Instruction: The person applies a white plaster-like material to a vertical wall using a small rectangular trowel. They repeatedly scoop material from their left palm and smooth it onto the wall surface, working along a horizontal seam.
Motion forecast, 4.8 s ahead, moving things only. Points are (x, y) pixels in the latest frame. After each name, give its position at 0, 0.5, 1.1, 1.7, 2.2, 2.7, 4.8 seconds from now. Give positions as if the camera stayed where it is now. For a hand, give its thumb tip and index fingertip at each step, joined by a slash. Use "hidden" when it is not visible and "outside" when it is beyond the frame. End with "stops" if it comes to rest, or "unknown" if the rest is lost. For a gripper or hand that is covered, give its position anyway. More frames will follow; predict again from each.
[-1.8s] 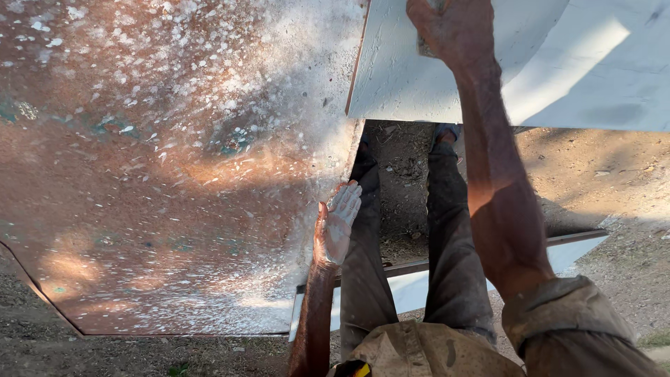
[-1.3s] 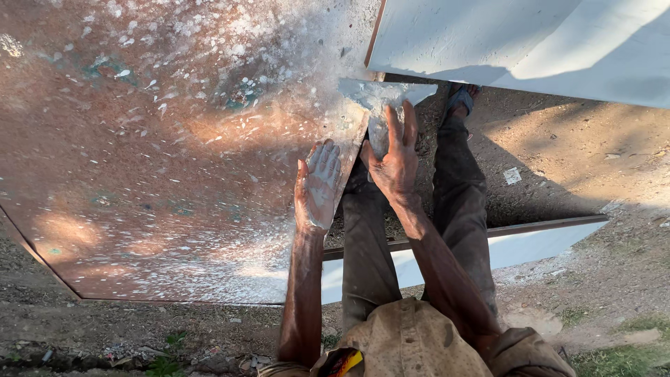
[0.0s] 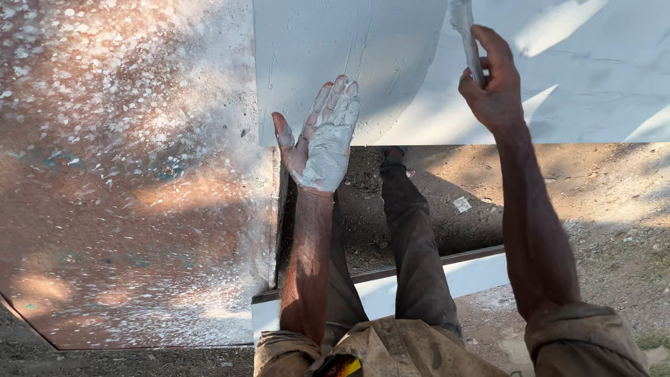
wide putty scraper: (465, 26) (421, 57) (357, 102) (357, 56) (357, 14) (348, 158) (442, 79)
left hand: (268, 118)/(327, 88) (283, 186)/(320, 161) (232, 127)/(284, 83) (249, 165)/(291, 134) (257, 209)/(293, 182) (222, 208)/(257, 172) (327, 210)/(346, 199)

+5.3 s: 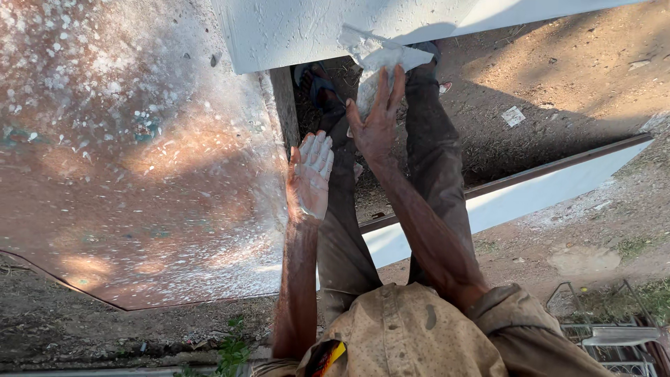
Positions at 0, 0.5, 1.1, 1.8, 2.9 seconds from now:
wide putty scraper: (381, 69) (365, 120) (422, 127) (360, 82) (442, 111)
left hand: (291, 154)/(313, 132) (311, 60)/(362, 33) (262, 38)/(359, 34) (262, 32)/outside (302, 81)/(348, 88)
right hand: (353, 100)/(387, 63) (375, 173)/(369, 122) (453, 127)/(412, 107) (377, 140)/(372, 81) (434, 117)/(406, 100)

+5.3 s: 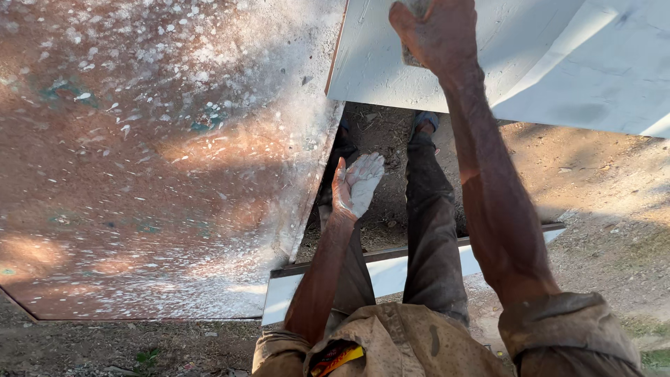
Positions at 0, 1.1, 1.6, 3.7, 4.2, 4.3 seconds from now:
wide putty scraper: (416, 19) (466, 140) (569, 136) (561, 48) (479, 115) (448, 131)
left hand: (337, 154)/(370, 148) (395, 86)/(439, 47) (449, 84)/(510, 63) (434, 164)/(442, 161) (393, 173)/(401, 165) (376, 167)/(384, 159)
right hand: (394, 15)/outside (470, 182)/(478, 138) (582, 157)/(558, 128) (549, 32)/(566, 16) (452, 138)/(489, 116) (421, 156)/(456, 136)

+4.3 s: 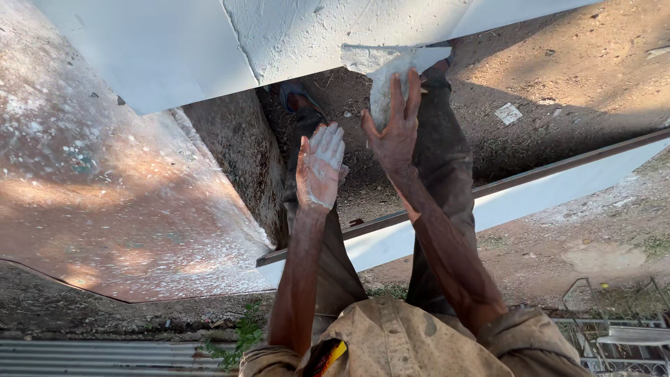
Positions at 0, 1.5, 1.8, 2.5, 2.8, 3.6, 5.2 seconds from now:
wide putty scraper: (389, 71) hidden hidden outside (336, 119) (483, 104) hidden
left hand: (301, 147)/(325, 127) (264, 168)/(303, 145) (265, 167)/(304, 144) (269, 173)/(310, 151) (265, 171)/(298, 144) (317, 51)/outside (387, 103)/(416, 82)

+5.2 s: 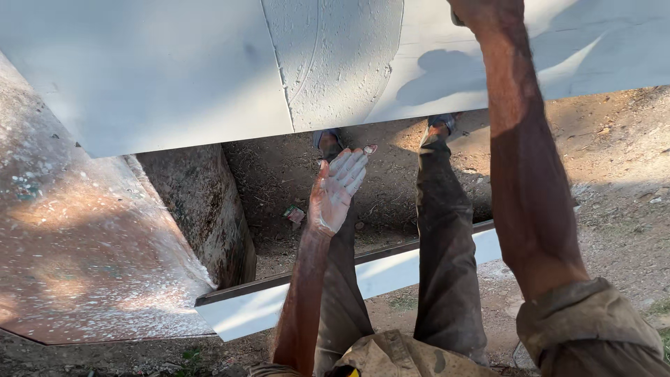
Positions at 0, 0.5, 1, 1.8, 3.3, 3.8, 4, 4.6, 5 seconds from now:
wide putty scraper: hidden hidden hidden (377, 138) hidden hidden hidden (337, 160) (434, 165)
left hand: (320, 165)/(349, 150) (342, 184)/(366, 176) (339, 187)/(363, 177) (312, 162)/(332, 152) (277, 197)/(313, 179) (278, 195)/(313, 177) (277, 194)/(313, 177) (265, 208)/(296, 187) (318, 135)/(364, 126)

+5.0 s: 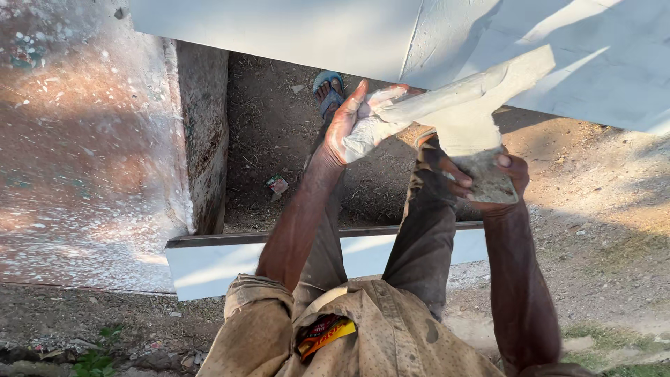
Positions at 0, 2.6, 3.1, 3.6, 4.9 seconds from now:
wide putty scraper: (469, 117) (498, 33) (442, 105) (444, 132) hidden
left hand: (356, 83)/(396, 88) (384, 148)/(397, 146) (364, 148)/(374, 146) (400, 100)/(418, 109) (334, 144)/(358, 140)
right hand: (491, 162)/(463, 131) (479, 36)/(501, 14) (420, 130)/(452, 107) (428, 163)/(455, 132) unknown

